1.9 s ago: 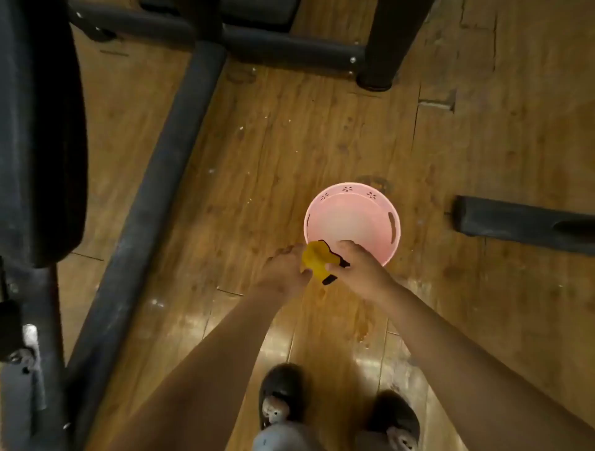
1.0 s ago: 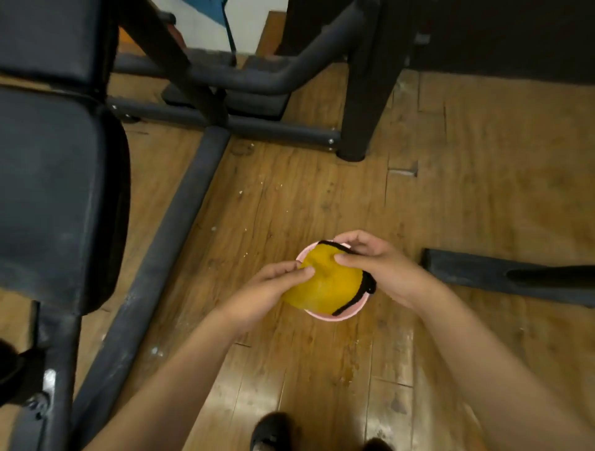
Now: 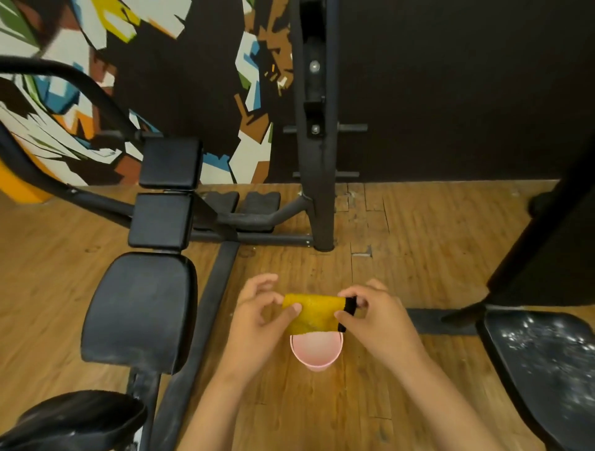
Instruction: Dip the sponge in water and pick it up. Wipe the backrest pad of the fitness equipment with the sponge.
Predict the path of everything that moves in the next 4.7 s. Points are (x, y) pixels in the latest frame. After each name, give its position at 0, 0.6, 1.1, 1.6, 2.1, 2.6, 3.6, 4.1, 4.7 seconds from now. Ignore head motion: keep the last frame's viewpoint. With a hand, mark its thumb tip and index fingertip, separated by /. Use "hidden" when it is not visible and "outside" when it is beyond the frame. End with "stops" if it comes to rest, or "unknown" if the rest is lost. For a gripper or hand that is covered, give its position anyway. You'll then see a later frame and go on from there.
yellow and black sponge: (317, 313) (326, 300) (322, 290) (322, 283) (315, 289) (255, 318) outside outside outside
left hand: (297, 305)/(288, 313) (298, 297)/(293, 307) (296, 292)/(302, 287) (303, 278)/(311, 254) (291, 272)/(308, 261) (269, 325)/(250, 301) outside unknown
right hand: (334, 311)/(332, 298) (343, 279)/(335, 274) (340, 283)/(331, 262) (341, 262)/(322, 253) (317, 279)/(309, 264) (251, 312)/(245, 301) outside outside unknown

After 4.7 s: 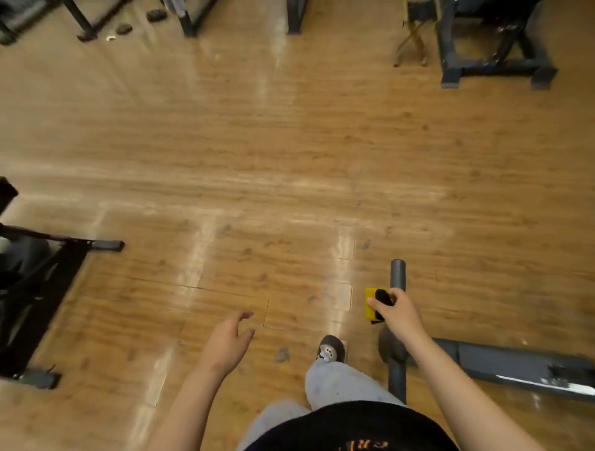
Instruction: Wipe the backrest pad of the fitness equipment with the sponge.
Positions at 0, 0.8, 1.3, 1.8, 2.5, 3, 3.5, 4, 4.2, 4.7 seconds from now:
yellow and black sponge: (377, 304) (423, 109) (486, 61) (492, 9) outside outside outside outside outside outside
left hand: (253, 326)/(251, 312) (340, 89)/(343, 87) (412, 44)/(412, 45) outside/(430, 2) outside outside outside outside outside outside
right hand: (367, 299)/(378, 301) (413, 106)/(424, 111) (477, 59)/(487, 62) (488, 6)/(493, 10) outside outside outside outside outside outside

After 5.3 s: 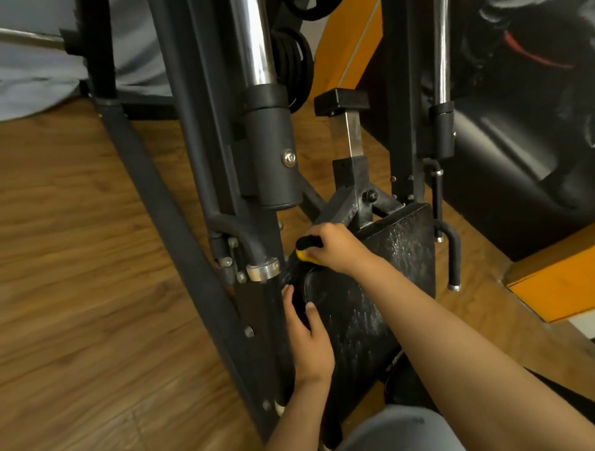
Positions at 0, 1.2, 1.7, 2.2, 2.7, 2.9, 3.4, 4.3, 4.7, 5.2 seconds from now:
yellow and black sponge: (310, 249) (291, 270) (307, 254) (319, 249) (340, 239) (355, 230) (383, 219) (378, 218) (382, 216) (387, 212)
left hand: (307, 303)/(289, 283) (304, 329)/(277, 312) (324, 297)/(292, 277) (314, 275)/(305, 261) (315, 272)/(310, 259) (315, 274)/(309, 260) (351, 249)/(343, 230) (365, 242)/(349, 239) (369, 242)/(347, 240) (396, 219)/(380, 221)
right hand: (303, 252)/(306, 246) (290, 268)/(282, 255) (298, 254)/(297, 249) (312, 246)/(311, 244) (336, 235)/(334, 231) (353, 228)/(351, 224) (380, 216)/(379, 212) (374, 217)/(372, 215) (376, 216)/(381, 216) (384, 211)/(386, 212)

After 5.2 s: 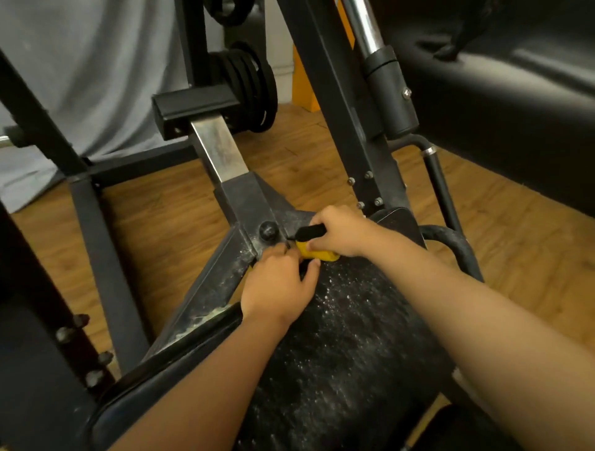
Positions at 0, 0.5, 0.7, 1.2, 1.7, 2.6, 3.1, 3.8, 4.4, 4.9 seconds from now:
yellow and black sponge: (315, 244) (343, 226) (388, 201) (414, 206) (402, 193) (405, 233) (411, 248) (446, 278) (436, 276) (423, 281)
right hand: (307, 245)/(316, 243) (334, 228)/(340, 226) (381, 202)/(383, 193) (409, 206)/(413, 201) (399, 185)/(400, 184) (401, 230)/(408, 223) (409, 241)/(416, 239) (449, 269)/(456, 273) (436, 267)/(442, 275) (421, 272)/(428, 280)

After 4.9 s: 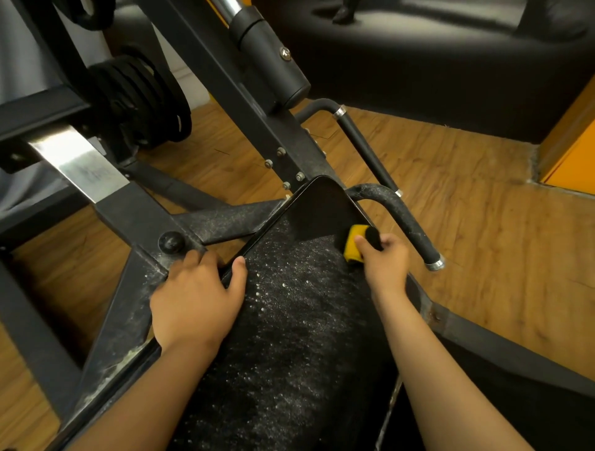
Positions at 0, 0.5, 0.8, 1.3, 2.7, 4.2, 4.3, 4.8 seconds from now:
yellow and black sponge: (360, 243) (381, 271) (378, 276) (387, 245) (430, 305) (382, 324) (394, 311) (368, 303)
right hand: (356, 234)/(364, 240) (378, 261)/(386, 265) (376, 269)/(384, 272) (388, 237)/(391, 239) (431, 301)/(439, 300) (376, 317)/(387, 317) (390, 303)/(399, 303) (361, 298)/(372, 295)

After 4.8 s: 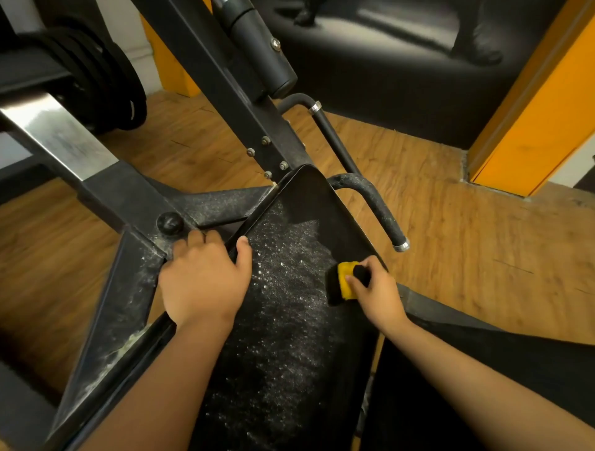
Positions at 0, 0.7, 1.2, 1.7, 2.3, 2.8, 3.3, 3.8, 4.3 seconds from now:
yellow and black sponge: (352, 280) (344, 237) (335, 227) (294, 230) (283, 212) (270, 228) (279, 246) (276, 250) (252, 235)
left hand: (242, 240)/(213, 254) (242, 237)/(212, 250) (241, 237)/(214, 250) (240, 235)/(213, 248) (241, 234)/(213, 246) (240, 235)/(212, 246) (240, 236)/(211, 246) (145, 362)/(132, 355) (142, 364)/(125, 370)
right hand: (347, 276)/(356, 272) (340, 233)/(346, 227) (329, 224)/(334, 217) (289, 228)/(293, 220) (277, 205)/(281, 195) (264, 226)/(266, 213) (270, 245)/(275, 236) (268, 245)/(278, 230) (243, 230)/(250, 217)

